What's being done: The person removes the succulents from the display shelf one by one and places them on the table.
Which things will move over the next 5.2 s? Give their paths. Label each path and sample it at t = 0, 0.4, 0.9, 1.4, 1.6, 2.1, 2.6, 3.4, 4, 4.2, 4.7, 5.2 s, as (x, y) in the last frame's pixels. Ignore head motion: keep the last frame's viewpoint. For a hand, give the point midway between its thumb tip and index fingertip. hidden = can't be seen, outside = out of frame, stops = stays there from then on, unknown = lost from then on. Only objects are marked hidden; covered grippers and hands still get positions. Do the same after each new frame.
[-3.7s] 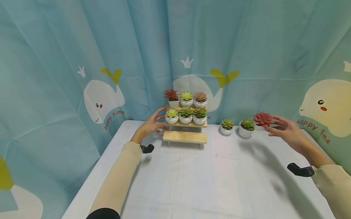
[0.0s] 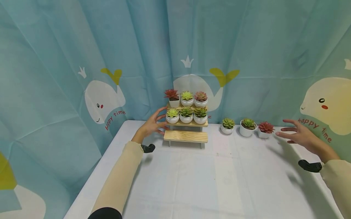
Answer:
right hand: (282, 127) (277, 122) (265, 114) (248, 110) (241, 110) (224, 109) (210, 112) (203, 116) (202, 116) (202, 116) (202, 116) (206, 115)

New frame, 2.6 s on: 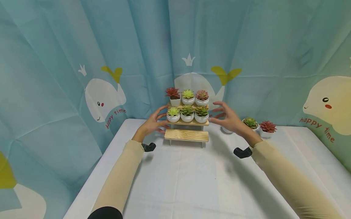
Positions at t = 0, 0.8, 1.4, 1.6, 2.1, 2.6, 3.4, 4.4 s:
dark green succulent in round white pot: (201, 114) (201, 114) (201, 114) (202, 114) (202, 114) (205, 113) (216, 118) (229, 132)
right hand: (211, 111) (204, 115) (203, 115) (203, 115) (203, 115) (207, 115) (217, 119) (231, 133)

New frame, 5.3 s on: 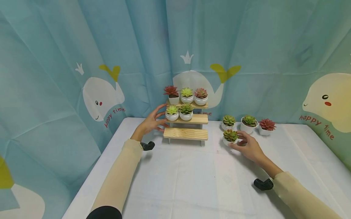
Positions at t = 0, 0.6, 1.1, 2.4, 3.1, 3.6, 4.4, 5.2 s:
right hand: (233, 138) (232, 138) (233, 138) (234, 138) (240, 131) (243, 122) (231, 112) (210, 108)

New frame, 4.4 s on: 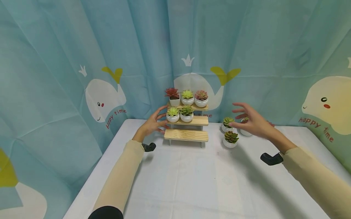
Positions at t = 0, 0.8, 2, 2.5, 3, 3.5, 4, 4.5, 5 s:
right hand: (231, 114) (211, 110) (190, 114) (188, 114) (188, 113) (188, 113) (188, 114) (190, 113) (191, 112)

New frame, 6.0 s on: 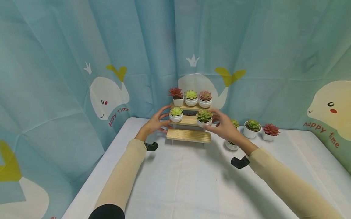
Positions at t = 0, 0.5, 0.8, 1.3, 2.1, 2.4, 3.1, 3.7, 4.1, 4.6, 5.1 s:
green succulent in round white pot: (204, 119) (218, 121) (231, 124) (250, 130) (257, 141) (254, 143) stops
right hand: (205, 118) (220, 121) (233, 124) (252, 131) (259, 142) (257, 145) (256, 145) (257, 146) stops

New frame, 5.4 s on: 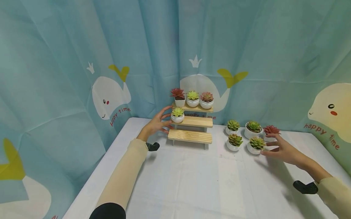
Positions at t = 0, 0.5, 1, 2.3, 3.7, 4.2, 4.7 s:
right hand: (264, 144) (270, 136) (268, 129) (214, 113) (180, 114) (178, 115) (177, 115)

